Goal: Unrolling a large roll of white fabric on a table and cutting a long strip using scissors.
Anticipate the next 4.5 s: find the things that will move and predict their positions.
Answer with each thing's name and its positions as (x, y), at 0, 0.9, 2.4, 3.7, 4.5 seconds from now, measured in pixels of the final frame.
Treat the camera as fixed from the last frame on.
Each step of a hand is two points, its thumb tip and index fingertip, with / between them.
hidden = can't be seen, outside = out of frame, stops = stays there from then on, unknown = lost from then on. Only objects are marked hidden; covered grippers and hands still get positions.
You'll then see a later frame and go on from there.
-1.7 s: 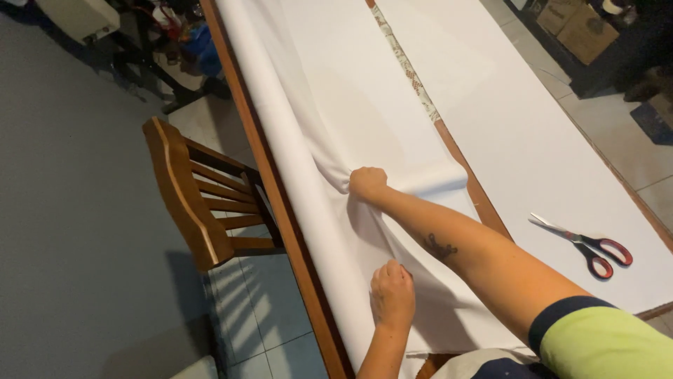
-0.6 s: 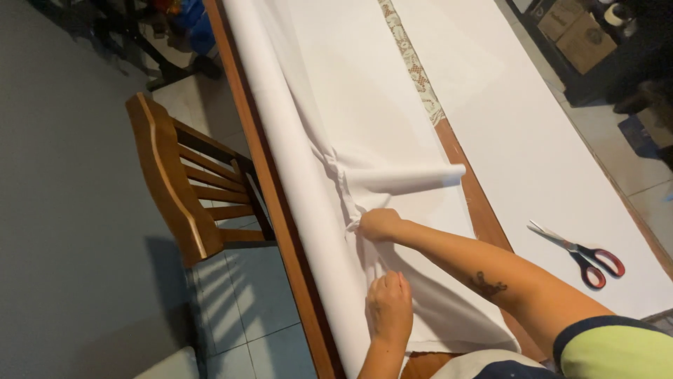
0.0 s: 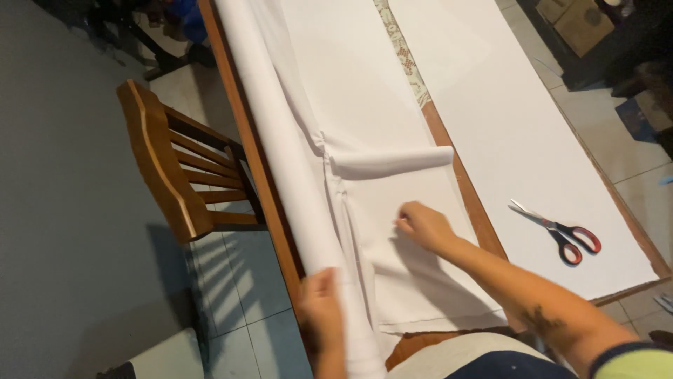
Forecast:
red and black scissors: (556, 228) (556, 228) (549, 235) (408, 284) (402, 277)
white fabric with its roll: (336, 147) (377, 171) (370, 173) (367, 157) (367, 157)
left hand: (328, 275)/(331, 275) (360, 322)/(306, 315) (397, 283)/(387, 285) (393, 290)/(390, 296) (394, 304)/(389, 298)
right hand: (399, 224)/(404, 220) (517, 264)/(531, 255) (547, 253)/(548, 242) (405, 294)/(403, 306) (401, 287)/(400, 300)

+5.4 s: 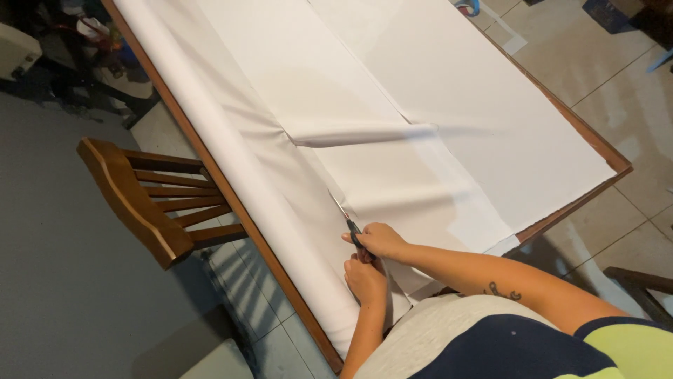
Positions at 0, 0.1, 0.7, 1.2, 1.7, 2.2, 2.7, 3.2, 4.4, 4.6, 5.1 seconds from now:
red and black scissors: (352, 226) (352, 227) (346, 217) (339, 213) (335, 208) (327, 201) (319, 192) (311, 182) (297, 163) (296, 163) (287, 157)
left hand: (372, 255)/(367, 259) (372, 256)/(366, 260) (372, 254)/(361, 248) (408, 262)/(383, 232) (412, 266)/(382, 237) (414, 269)/(383, 240) (414, 273)/(389, 260) (417, 274)/(389, 254) (420, 283)/(393, 254) stops
right hand: (345, 240)/(361, 254) (344, 238)/(362, 252) (337, 228)/(358, 243) (331, 223)/(356, 241) (329, 219)/(353, 233) (322, 210)/(344, 226) (314, 200)/(337, 216) (307, 190)/(330, 210) (292, 172)/(314, 186) (293, 171)/(312, 186) (285, 165)/(304, 179)

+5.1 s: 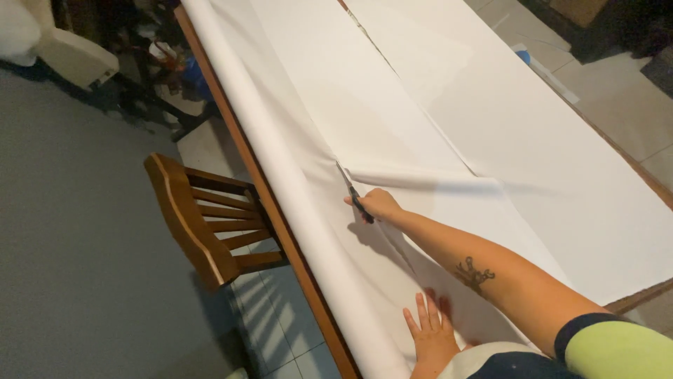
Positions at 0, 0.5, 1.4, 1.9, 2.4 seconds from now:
red and black scissors: (353, 195) (349, 186) (540, 208) (589, 210) (595, 218)
left hand: (475, 344)/(443, 310) (472, 344)/(444, 312) (454, 339)/(427, 305) (400, 362)/(347, 353) (397, 363)/(354, 349)
right hand: (345, 201)/(363, 218) (339, 191)/(357, 206) (548, 229)/(557, 215) (586, 228)/(586, 215) (475, 339)/(463, 307)

